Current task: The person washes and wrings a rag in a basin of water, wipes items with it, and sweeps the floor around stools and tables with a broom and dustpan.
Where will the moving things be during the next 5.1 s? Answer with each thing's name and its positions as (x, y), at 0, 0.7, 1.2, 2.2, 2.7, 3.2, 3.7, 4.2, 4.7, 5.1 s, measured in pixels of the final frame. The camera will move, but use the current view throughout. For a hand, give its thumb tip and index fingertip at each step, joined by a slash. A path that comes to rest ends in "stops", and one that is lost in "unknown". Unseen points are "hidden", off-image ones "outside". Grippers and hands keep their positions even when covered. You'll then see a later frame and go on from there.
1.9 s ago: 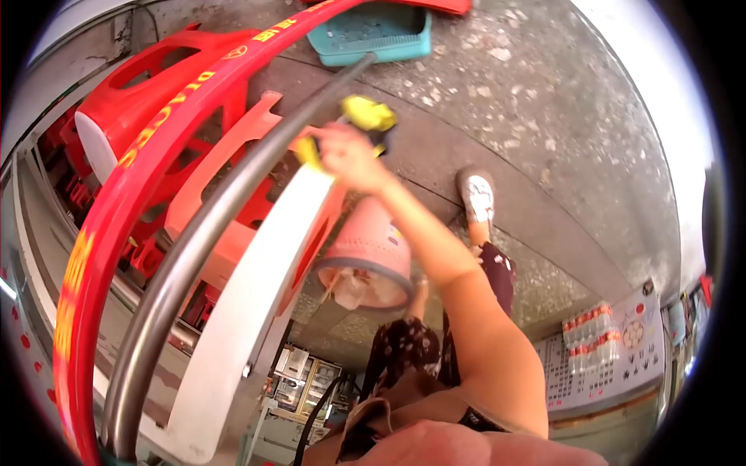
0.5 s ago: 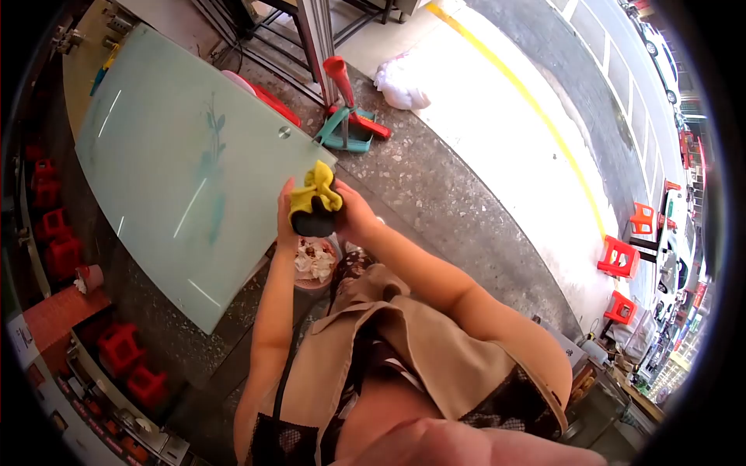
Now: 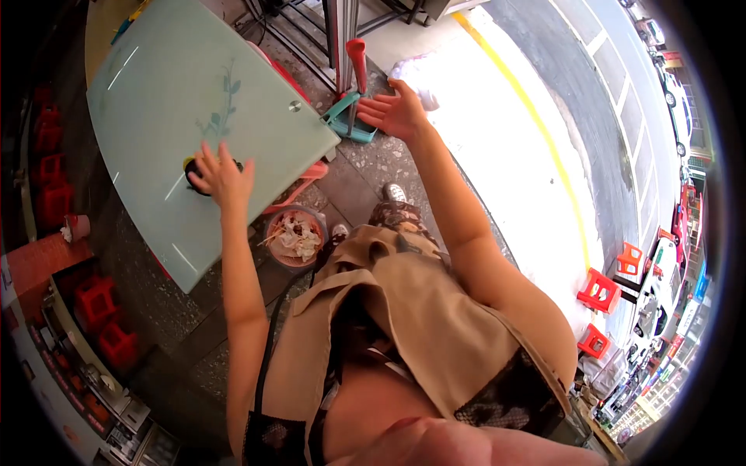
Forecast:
red broom: (360, 79) (443, 145) (453, 289) (249, 342) (227, 315) (124, 317) (118, 247) (117, 250) (88, 244) (85, 223)
teal long-handled dustpan: (350, 120) (357, 125) (370, 223) (308, 370) (211, 364) (134, 305) (124, 247) (128, 237) (115, 241) (112, 231)
left hand: (248, 156)/(229, 140) (444, 156)/(428, 146) (413, 327)/(399, 319) (318, 413)/(319, 413) (223, 408)/(220, 405) (134, 363)/(132, 359) (93, 312)/(94, 306) (86, 294)/(87, 288) (85, 292)/(86, 287) (78, 273)/(79, 269)
right hand: (384, 82)/(369, 96) (455, 160)/(456, 161) (480, 282)/(484, 280) (272, 344)/(276, 335) (249, 320)/(256, 316) (137, 332)/(141, 332) (121, 259)/(125, 259) (120, 261)/(123, 260) (92, 260)/(94, 259) (87, 238)/(89, 237)

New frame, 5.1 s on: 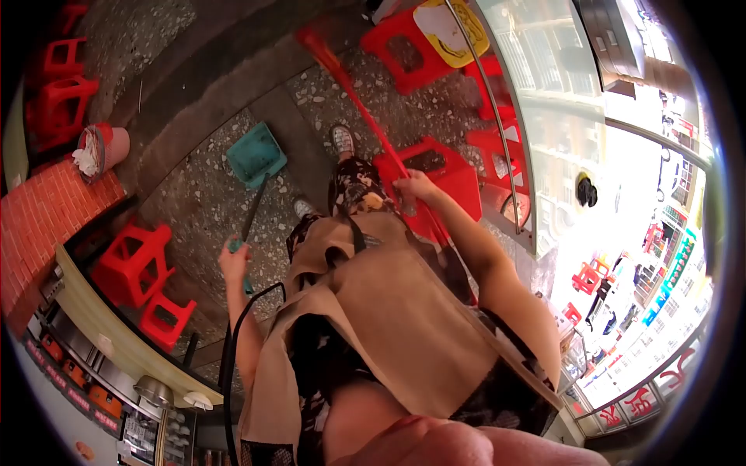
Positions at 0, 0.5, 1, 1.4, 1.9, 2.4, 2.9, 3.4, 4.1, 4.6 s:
red broom: (389, 151) (428, 142) (442, 150) (455, 133) (451, 84) (425, 97) (392, 52) (396, 70) (377, 70) (361, 85)
red stool with yellow cartoon seat: (429, 43) (429, 43) (429, 43) (421, 56) (310, 82) (302, 82) (272, 80) (269, 74) (280, 67) (281, 65)
left hand: (244, 247)/(236, 237) (225, 223)/(207, 208) (383, 69)/(378, 71) (395, 39)/(402, 43) (274, 81)/(282, 82) (257, 88)/(268, 85) (225, 99)/(239, 94) stops
right hand: (396, 183)/(399, 183) (464, 203)/(464, 212) (444, 209)/(445, 220) (449, 189)/(447, 198) (448, 90)/(450, 95) (441, 140)/(448, 141) (394, 63)/(401, 74) (410, 93)/(417, 107) (379, 70)/(379, 84) (359, 97)/(363, 107)

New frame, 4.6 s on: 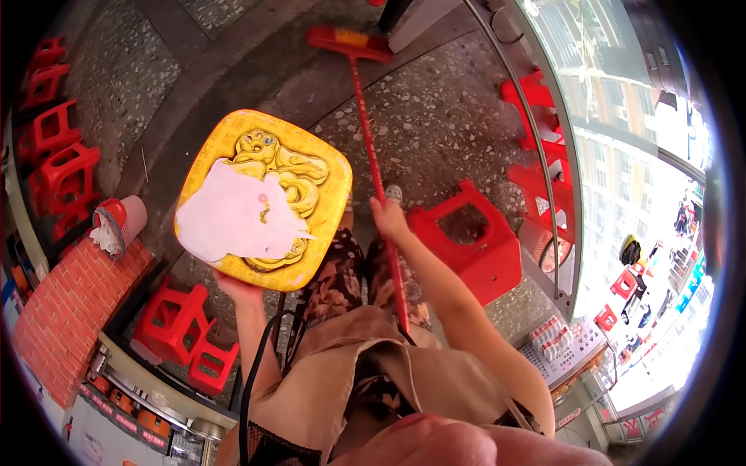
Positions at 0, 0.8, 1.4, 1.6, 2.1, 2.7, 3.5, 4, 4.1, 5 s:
red broom: (377, 177) (408, 173) (411, 196) (415, 215) (401, 260) (517, 252) (528, 202) (407, 233) (390, 235) (350, 326)
teal long-handled dustpan: (277, 217) (277, 217) (277, 217) (277, 217) (277, 217) (277, 217) (277, 217) (272, 229) (273, 229) (292, 272)
red stool with yellow cartoon seat: (263, 199) (274, 198) (274, 198) (275, 199) (278, 194) (414, 154) (471, 129) stops
left hand: (214, 258)/(227, 236) (213, 254)/(228, 231) (215, 253)/(228, 232) (217, 252)/(230, 231) (218, 245)/(233, 225) (371, 164)/(384, 153) (412, 223)/(415, 218) (264, 369)/(247, 363) (264, 371)/(252, 362) (275, 401)/(268, 392)
right hand: (376, 199)/(383, 206) (424, 190)/(430, 214) (429, 212)/(433, 240) (448, 261)/(447, 289) (424, 314)/(422, 333) (487, 335)/(489, 344) (505, 306)/(508, 312) (437, 286)/(446, 289) (406, 260)/(415, 266) (385, 355)/(393, 368)

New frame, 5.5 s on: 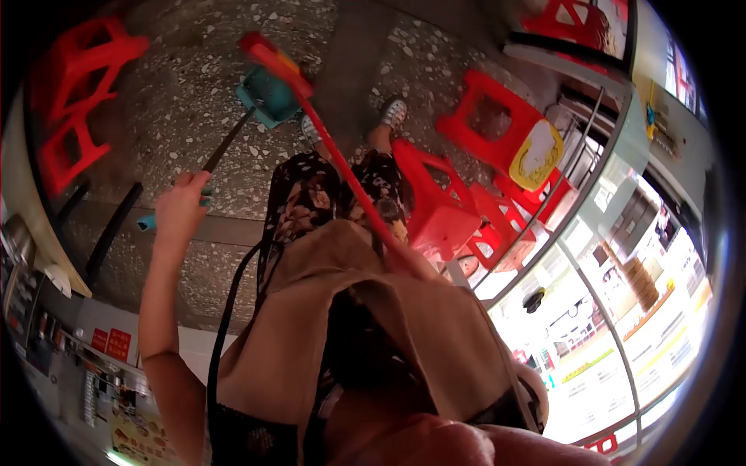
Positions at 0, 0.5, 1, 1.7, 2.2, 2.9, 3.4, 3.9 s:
red broom: (345, 171) (363, 125) (267, 96) (195, 239) (142, 141) (102, 108) (123, 105) (124, 100)
teal long-handled dustpan: (269, 97) (253, 110) (217, 164) (238, 249) (187, 197) (165, 172) (170, 176) (171, 166)
left hand: (199, 202)/(205, 179) (203, 235)/(201, 214) (250, 279)/(238, 272) (288, 315)/(280, 314) (218, 287)/(212, 284) (153, 247)/(151, 247) stops
right hand: (398, 236)/(400, 260) (386, 186)/(393, 196) (357, 122)/(376, 119) (199, 240)/(205, 228) (149, 124)/(161, 106) (108, 97)/(123, 86) (119, 87)/(136, 70) (129, 91)/(139, 85)

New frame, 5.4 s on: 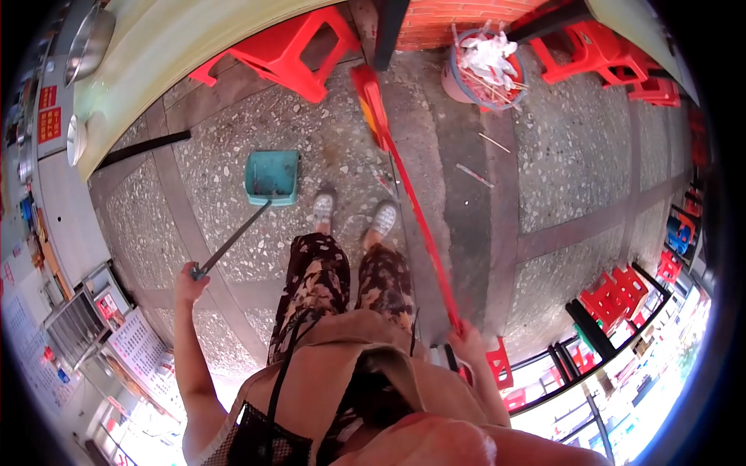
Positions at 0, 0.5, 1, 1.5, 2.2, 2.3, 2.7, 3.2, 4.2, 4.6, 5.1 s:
red broom: (420, 218) (368, 160) (361, 124) (363, 181) (357, 175) (355, 159) (365, 182) (356, 200) (410, 265) (388, 269) (397, 247)
teal long-handled dustpan: (273, 177) (254, 165) (241, 160) (243, 164) (254, 169) (254, 169) (246, 169) (244, 170) (276, 178) (278, 195) (236, 241)
left hand: (206, 278)/(197, 265) (189, 267)/(186, 252) (183, 262)/(181, 247) (184, 263)/(182, 248) (186, 263)/(184, 249) (187, 262)/(185, 249) (186, 262)/(184, 249) (186, 261)/(184, 248) (197, 276)/(197, 262) (223, 307)/(220, 301) (223, 333)/(223, 333)
right hand: (451, 329)/(459, 329) (365, 219)/(377, 218) (353, 150)/(367, 149) (355, 249)/(360, 258) (352, 220)/(358, 230) (351, 187)/(356, 198) (372, 243)/(377, 255) (365, 277)/(353, 302) (406, 340)/(409, 350) (397, 319)/(399, 322) (409, 264)/(417, 264)

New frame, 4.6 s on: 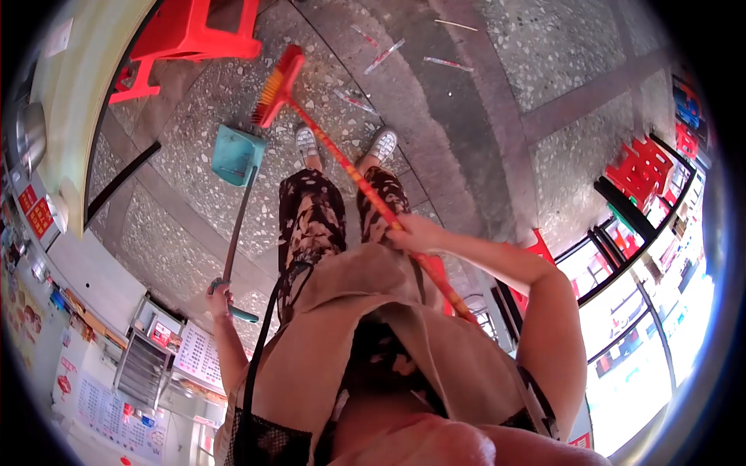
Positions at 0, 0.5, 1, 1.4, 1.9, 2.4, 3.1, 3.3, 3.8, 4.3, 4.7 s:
red broom: (361, 183) (372, 157) (540, 143) (498, 195) (606, 170) (575, 113) (606, 44) (603, 26) (642, 67) (640, 76) (617, 133)
teal long-handled dustpan: (238, 155) (218, 216) (250, 177) (294, 125) (384, 99) (429, 52) (508, 1) outside outside (623, 17) (644, 57)
left hand: (225, 284)/(222, 279) (238, 309)/(239, 309) (254, 302)/(250, 299) (278, 285)/(270, 278) (358, 258)/(347, 252) (402, 224)/(390, 216) (506, 121)/(498, 108) (561, 96)/(551, 83) (620, 54)/(611, 38) (638, 30)/(633, 20) unknown
right hand: (389, 236)/(396, 238) (390, 170)/(402, 169) (570, 208)/(579, 218) (530, 217)/(542, 220) (626, 220)/(628, 230) (596, 135)/(599, 143) (635, 78)/(638, 88) (629, 53)/(631, 63) (669, 117)/(669, 129) (646, 91)/(642, 101) (622, 170)/(612, 181)

